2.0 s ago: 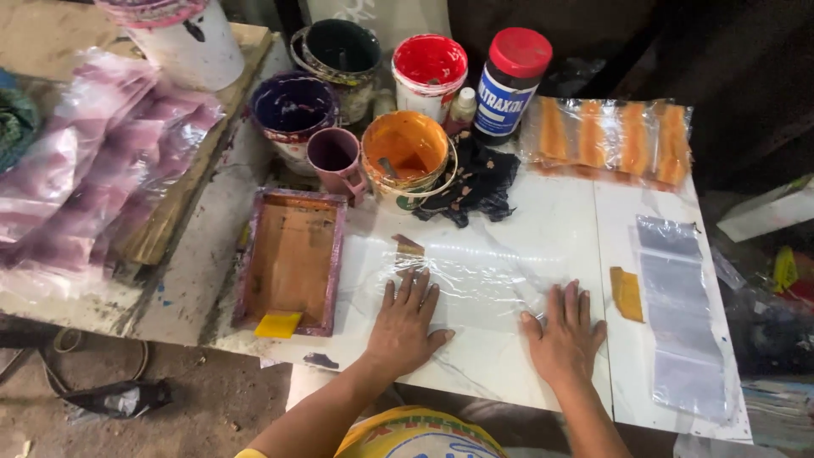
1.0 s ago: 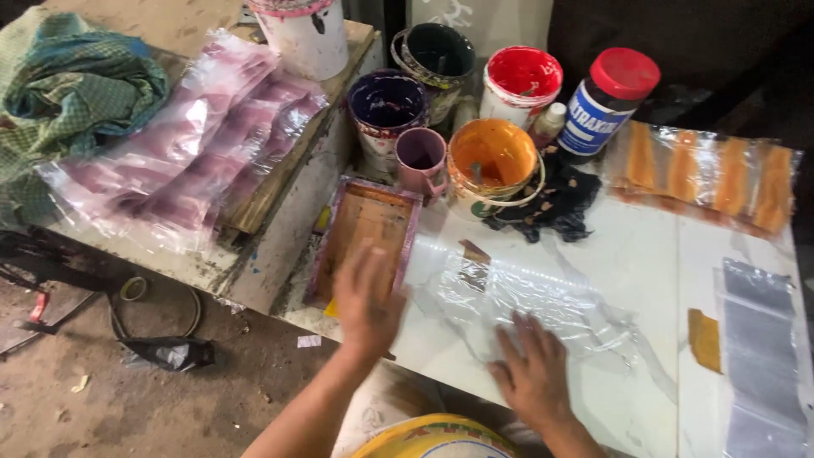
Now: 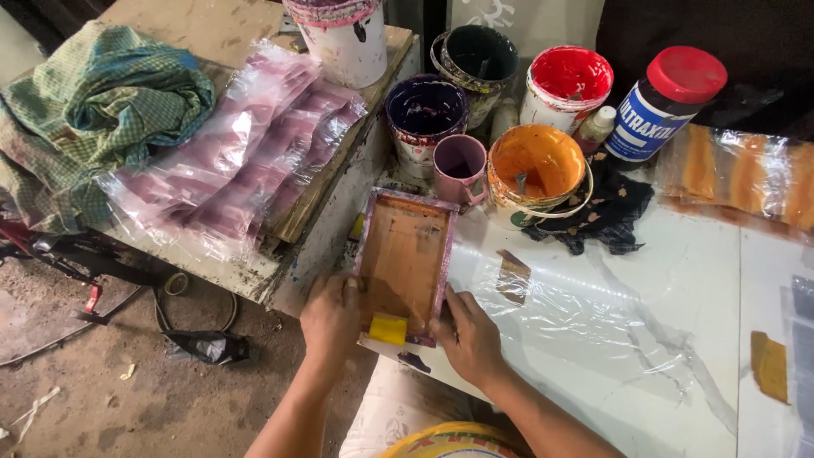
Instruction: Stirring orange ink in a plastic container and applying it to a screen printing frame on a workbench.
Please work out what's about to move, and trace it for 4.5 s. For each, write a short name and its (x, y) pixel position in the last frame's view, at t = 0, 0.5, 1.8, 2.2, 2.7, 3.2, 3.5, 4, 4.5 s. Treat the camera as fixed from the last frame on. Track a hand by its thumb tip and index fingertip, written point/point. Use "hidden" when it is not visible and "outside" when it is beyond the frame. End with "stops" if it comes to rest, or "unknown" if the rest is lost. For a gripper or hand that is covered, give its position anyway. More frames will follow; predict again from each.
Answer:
screen printing frame with yellow squeegee: (403, 267) (520, 335) (697, 314) (692, 335) (690, 344) (691, 371) (688, 363) (684, 353) (686, 379)
left hand: (348, 281)/(355, 280) (460, 352)/(459, 345) (624, 317)/(620, 306) (618, 342)/(616, 329) (617, 354)/(614, 340) (619, 389)/(618, 368) (614, 382)/(614, 359) (618, 371)/(614, 350) (614, 398)/(610, 378)
right hand: (433, 318)/(442, 287) (563, 397)/(568, 359) (762, 368)/(749, 347) (749, 391)/(742, 370) (742, 398)/(738, 376) (743, 435)/(742, 412) (738, 426)/(739, 403) (734, 414)/(733, 391) (736, 448)/(739, 424)

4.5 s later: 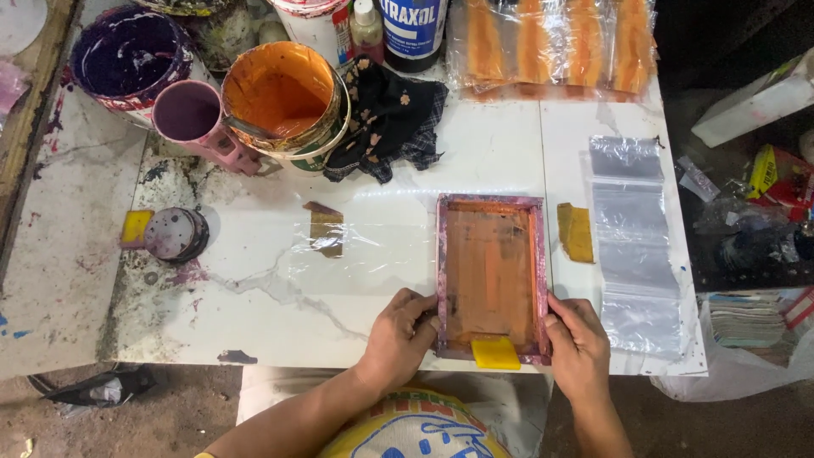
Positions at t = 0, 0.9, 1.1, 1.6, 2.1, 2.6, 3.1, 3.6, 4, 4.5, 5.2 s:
screen printing frame with yellow squeegee: (492, 277) (490, 267) (489, 265) stops
left hand: (434, 320)/(435, 299) (433, 310)/(435, 290) (432, 307)/(432, 285) (433, 305)/(432, 284) (432, 303)/(431, 281) (434, 302)/(430, 280) (435, 301)/(432, 278) (434, 304)/(431, 277) (335, 297)/(332, 282) (418, 333)/(424, 314) (419, 335)/(426, 318)
right hand: (550, 319)/(550, 296) (549, 309)/(548, 285) (548, 306)/(547, 283) (548, 304)/(547, 281) (546, 302)/(544, 278) (545, 300)/(544, 276) (542, 298)/(542, 276) (542, 299)/(543, 275) (564, 297)/(563, 280) (540, 302)/(544, 285) (540, 304)/(540, 288)

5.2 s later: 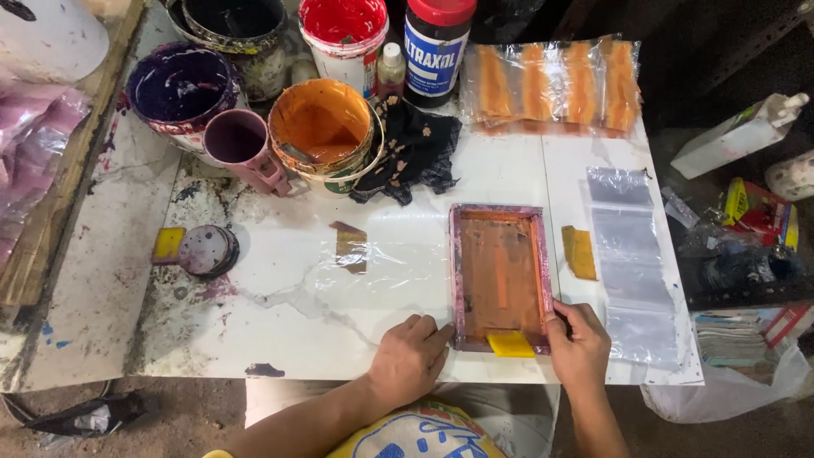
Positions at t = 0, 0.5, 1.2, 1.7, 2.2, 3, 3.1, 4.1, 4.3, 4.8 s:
plastic bucket of orange ink: (323, 132) (323, 132) (323, 132) (323, 132) (323, 132) (344, 158) (346, 177) (364, 264) (385, 286) (399, 301)
ink stirring stick: (294, 151) (294, 151) (294, 151) (294, 151) (294, 151) (319, 191) (324, 210) (356, 355) (379, 383) (435, 384)
left hand: (444, 345)/(450, 330) (419, 330)/(416, 305) (372, 317)/(360, 285) (315, 255)/(295, 225) (328, 235)/(318, 210) (290, 192)/(329, 189) (292, 191)/(325, 191) (267, 246)/(332, 224) (294, 255)/(357, 238) (320, 260)/(376, 248)
right hand: (553, 318)/(552, 303) (583, 316)/(587, 300) (541, 339)/(545, 316) (467, 203)/(467, 182) (439, 218)/(433, 191) (379, 201)/(379, 188) (375, 221)/(377, 204) (365, 436)/(367, 400) (402, 406)/(402, 398) (444, 376)/(444, 362)

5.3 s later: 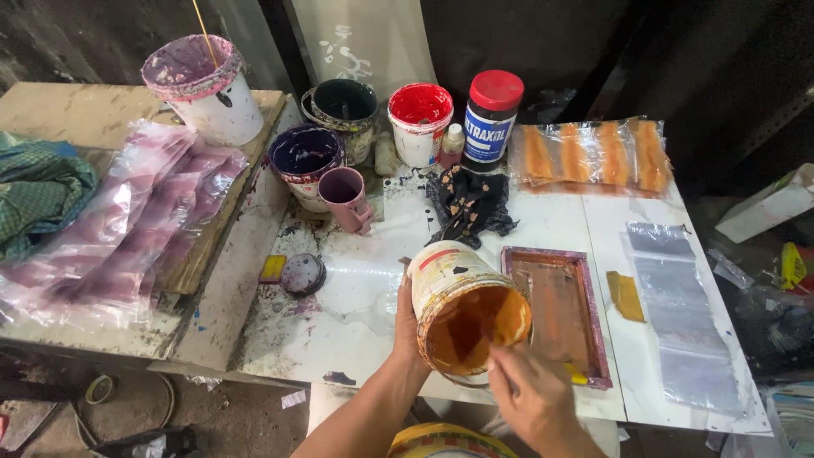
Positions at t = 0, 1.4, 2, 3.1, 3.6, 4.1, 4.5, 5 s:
ink stirring stick: (497, 347) (516, 347) (485, 368) (494, 368) (500, 370) (489, 371) (509, 358) (490, 373)
right hand: (491, 362)/(492, 351) (514, 364)/(514, 344) (485, 383)/(478, 363) (489, 379)/(486, 364) (501, 385)/(492, 365) (491, 383)/(482, 362) (506, 359)/(502, 358) (484, 385)/(478, 370)

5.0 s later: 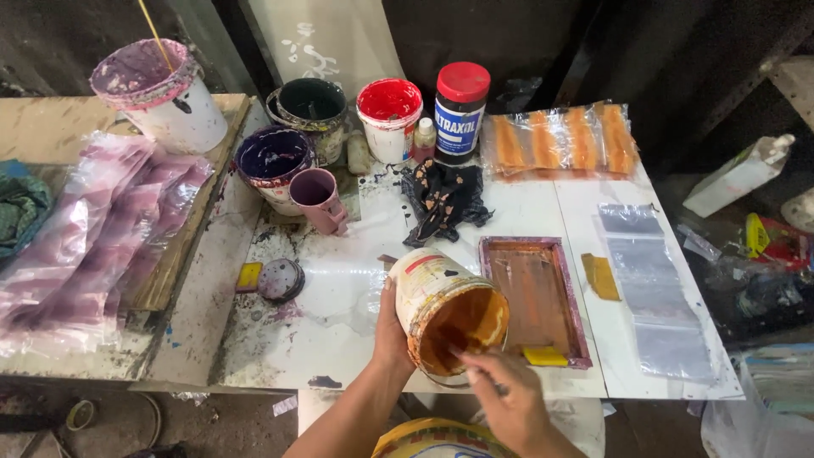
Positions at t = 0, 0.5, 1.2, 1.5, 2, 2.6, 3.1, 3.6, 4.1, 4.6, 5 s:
ink stirring stick: (473, 364) (476, 368) (483, 350) (478, 355) (472, 361) (478, 361) (483, 339) (483, 341) (477, 346) (482, 347) (480, 353)
right hand: (469, 376)/(462, 362) (488, 380)/(477, 366) (487, 364)/(479, 349) (485, 365)/(472, 352) (484, 375)/(475, 357) (476, 370)/(467, 357) (480, 353)/(479, 335) (484, 349)/(480, 338) (481, 364)/(476, 346) (477, 359)/(476, 351) (477, 363)/(475, 355)

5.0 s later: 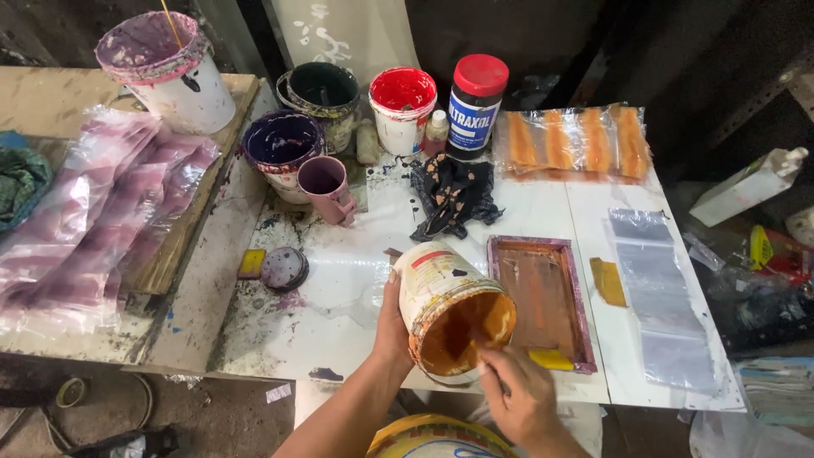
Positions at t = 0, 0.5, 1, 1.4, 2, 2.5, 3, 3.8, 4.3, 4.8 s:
ink stirring stick: (487, 352) (496, 339) (493, 344) (494, 341) (476, 363) (493, 339) (486, 356) (491, 346) (468, 360) (466, 364)
right hand: (484, 362)/(482, 354) (500, 353)/(498, 334) (492, 356)/(491, 345) (492, 357)/(493, 336) (479, 378)/(470, 357) (493, 360)/(493, 340) (476, 364)/(474, 358) (489, 350)/(486, 342) (461, 379)/(455, 362) (459, 375)/(455, 361)

